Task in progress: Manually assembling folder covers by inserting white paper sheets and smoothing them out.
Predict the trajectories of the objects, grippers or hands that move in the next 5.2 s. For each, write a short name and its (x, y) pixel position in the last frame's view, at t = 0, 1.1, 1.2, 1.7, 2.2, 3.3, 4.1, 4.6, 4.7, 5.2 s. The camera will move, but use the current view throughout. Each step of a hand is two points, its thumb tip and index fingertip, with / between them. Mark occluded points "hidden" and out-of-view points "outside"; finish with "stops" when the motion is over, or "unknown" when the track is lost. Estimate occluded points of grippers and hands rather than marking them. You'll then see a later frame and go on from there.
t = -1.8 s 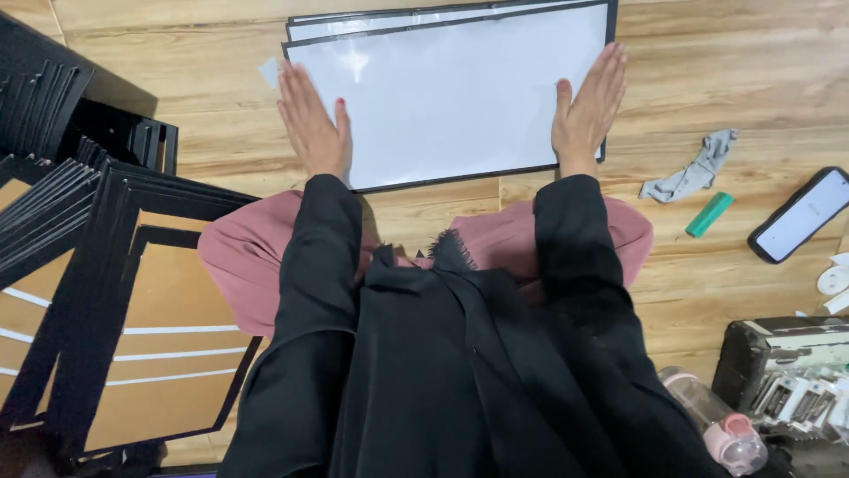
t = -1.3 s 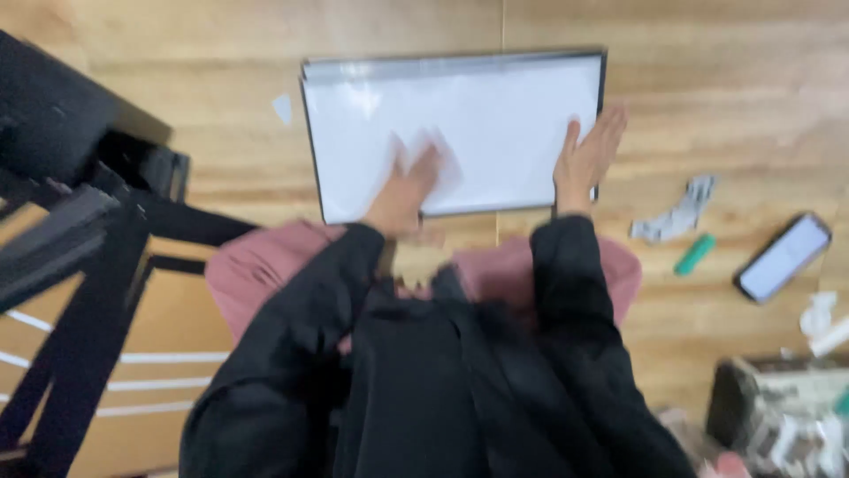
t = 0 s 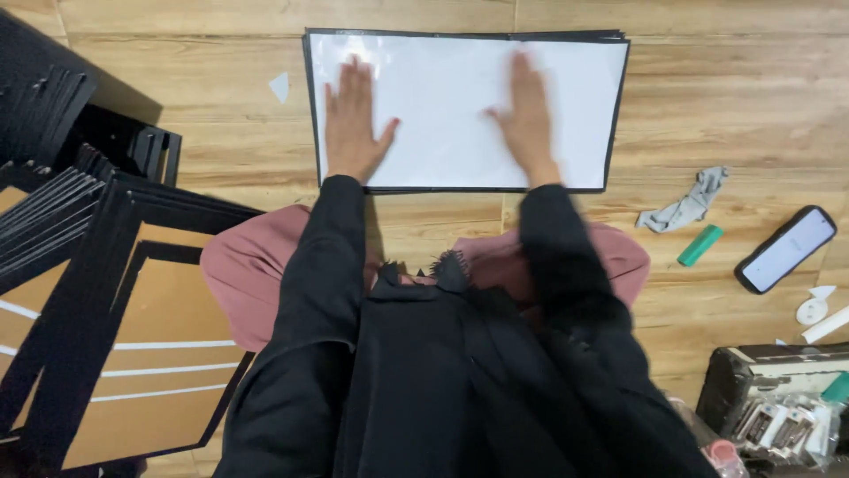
grey cloth: (687, 203) (684, 194) (685, 205) (404, 113) (570, 154) (443, 37) (571, 85) (421, 144) (486, 151) (362, 126)
left hand: (397, 119)/(368, 68) (299, 97)/(252, 83) (335, 115)/(310, 107) (398, 131)/(391, 90) (383, 127)/(367, 90) (371, 130)/(351, 89) (368, 130)/(348, 90) (374, 125)/(346, 88) (375, 124)/(345, 86) (318, 85)/(326, 79)
right hand: (486, 112)/(513, 63) (662, 200)/(716, 183) (654, 224)/(698, 207) (387, 155)/(397, 114) (511, 180)/(558, 143) (411, 105)/(428, 48) (519, 119)/(547, 85) (395, 196)/(415, 144) (441, 186)/(481, 139) (342, 188)/(351, 132)

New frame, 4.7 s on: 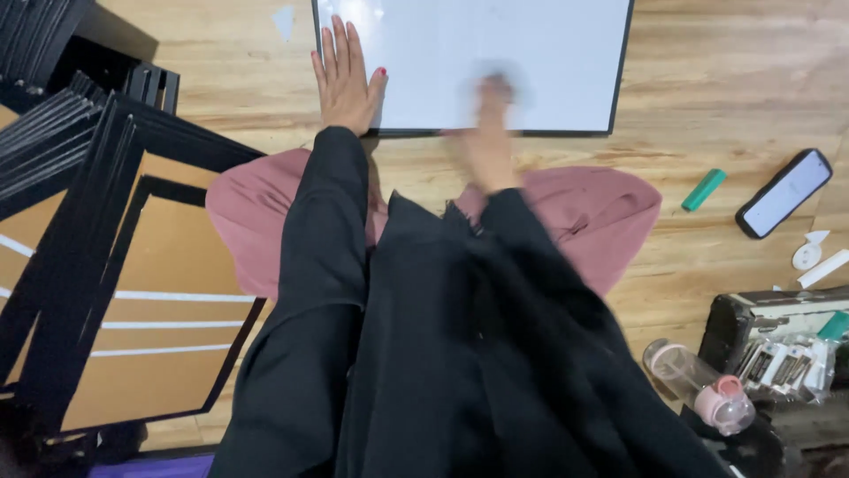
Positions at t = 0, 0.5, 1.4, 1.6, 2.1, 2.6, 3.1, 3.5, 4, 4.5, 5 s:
grey cloth: (496, 85) (368, 52) (360, 117) (415, 77) (449, 68) (454, 19) outside outside (532, 12) (575, 85) (660, 136)
left hand: (379, 68)/(348, 25) (323, 19)/(330, 16) unknown
right hand: (446, 134)/(487, 82) (349, 131)/(356, 71) (390, 158)/(379, 136) (400, 137)/(409, 86) (406, 138)/(440, 82) (410, 95)/(443, 42) (439, 70)/(474, 18) (449, 46)/outside (477, 77)/(515, 26) (516, 122)/(564, 91) (699, 138)/(723, 133)

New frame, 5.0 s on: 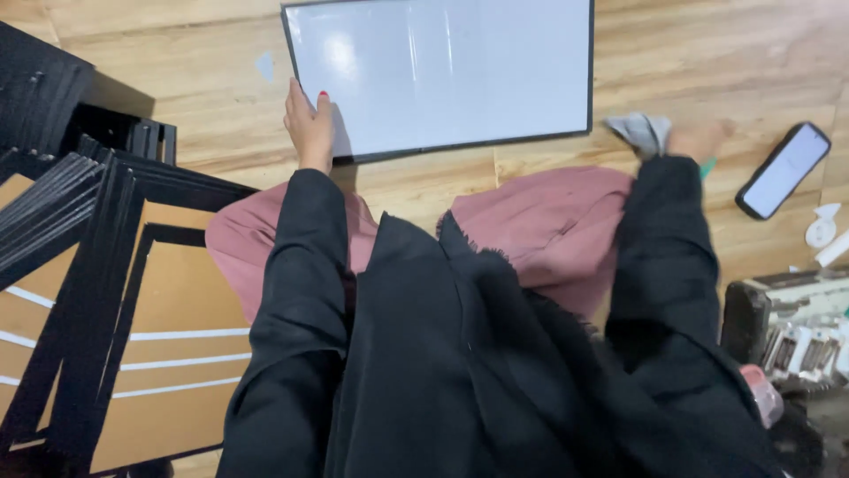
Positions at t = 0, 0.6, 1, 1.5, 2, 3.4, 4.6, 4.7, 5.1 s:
stack of white-lined black folder covers: (444, 72) (440, 82) (446, 77) (452, 94) (463, 81) (455, 79) (456, 82) stops
grey cloth: (641, 133) (676, 168) stops
small green plastic tool: (706, 169) (708, 179) (709, 188) stops
left hand: (318, 97)/(289, 81) (306, 86)/(287, 85) (321, 77)/(297, 83) (316, 74)/(302, 72) (305, 131)/(263, 81) (375, 179)/(308, 107) (369, 152)/(366, 147) (377, 154)/(378, 155) (369, 114)/(362, 101)
right hand: (685, 129)/(709, 122) (709, 153)/(763, 131) (571, 46)/(589, 57) (587, 56)/(593, 69) (605, 104)/(612, 95) (557, 153)/(604, 81) (585, 123)/(590, 119) (582, 118)/(582, 120) (570, 71)/(580, 57)

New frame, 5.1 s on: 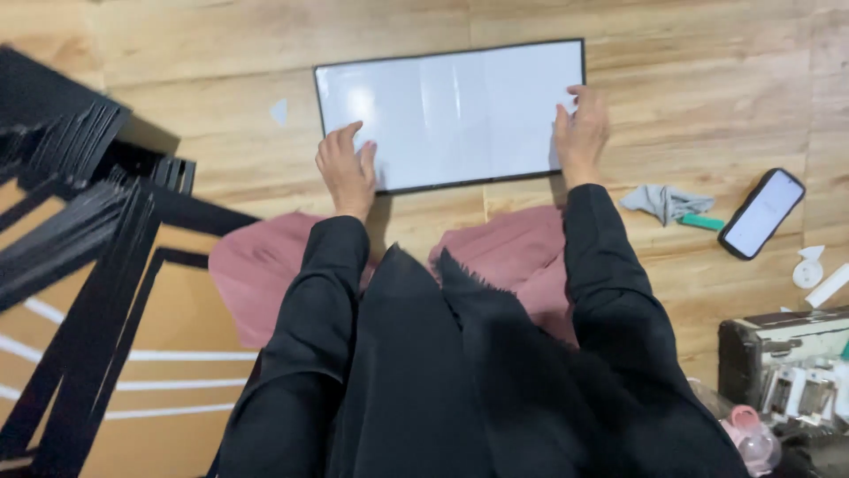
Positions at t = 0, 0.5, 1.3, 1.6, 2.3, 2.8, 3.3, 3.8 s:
stack of white-lined black folder covers: (454, 116) (416, 129) (416, 129) (416, 129) hidden hidden hidden hidden
brown cardboard folder cover with black border: hidden hidden outside (186, 152) (449, 122) (445, 116) (447, 118) (457, 88)
left hand: (369, 142)/(364, 130) (7, 212)/outside unknown
right hand: (557, 109)/(566, 97) (429, 148)/(416, 152) (152, 216)/(156, 206) outside (575, 110)/(587, 102) (580, 98)/(581, 102) (584, 90)/(592, 103) (627, 107)/(650, 87)

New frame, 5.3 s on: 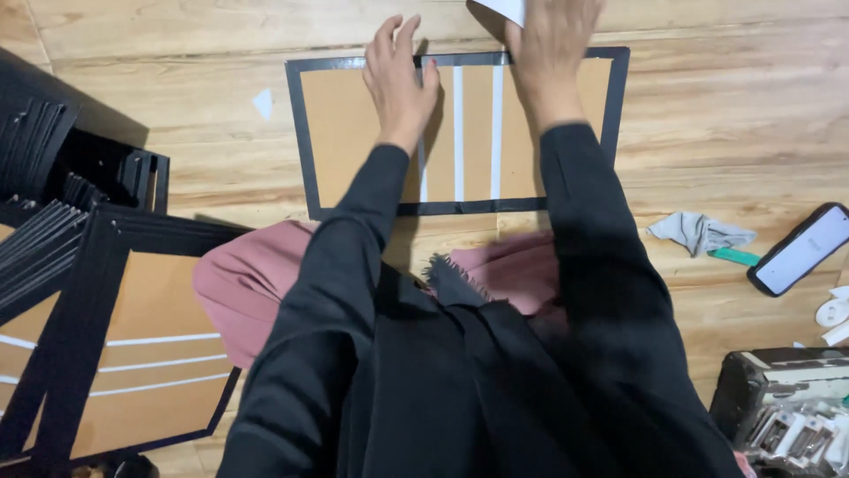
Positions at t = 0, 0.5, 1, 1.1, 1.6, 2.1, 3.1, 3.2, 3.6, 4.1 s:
white paper sheet: hidden hidden (558, 122) (506, 133) (457, 151) (461, 151) (463, 147) (463, 147) (464, 148) (476, 146)
left hand: (426, 60)/(416, 21) (406, 58)/(377, 27) (321, 107)/(321, 91) (310, 130)/(305, 128) (311, 146)/(304, 158) (304, 128)/(298, 155) (314, 125)/(306, 143) stops

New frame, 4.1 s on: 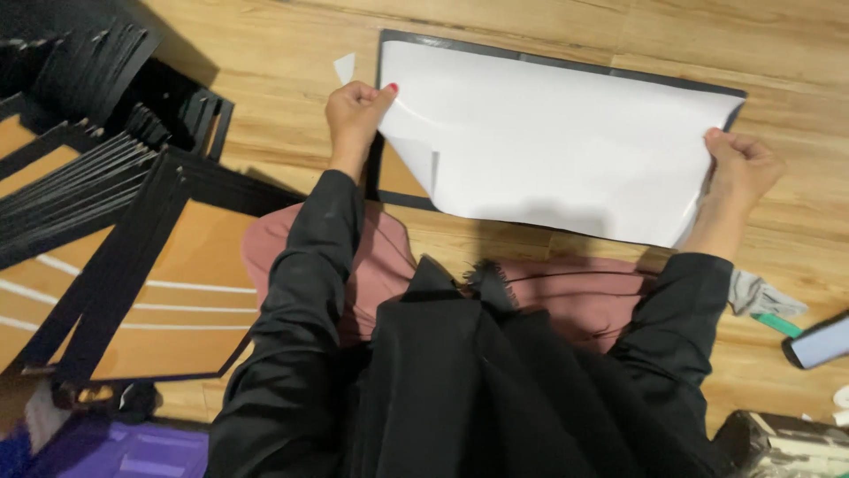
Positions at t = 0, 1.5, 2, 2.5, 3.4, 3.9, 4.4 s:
white paper sheet: (554, 143) (547, 144) (546, 141) (542, 142) (548, 140) (531, 136) (536, 143)
left hand: (393, 89)/(377, 107) (392, 64)/(382, 55) (392, 54)/(387, 64) (392, 54)/(386, 65) (389, 37)/(374, 30) (466, 66)/(475, 59) (393, 164)/(396, 160)
right hand: (709, 129)/(718, 135) (645, 121)/(672, 92) (649, 109)/(683, 80) (646, 110)/(679, 81) (659, 146)/(715, 130) (650, 147)/(697, 127) (655, 145)/(704, 122)

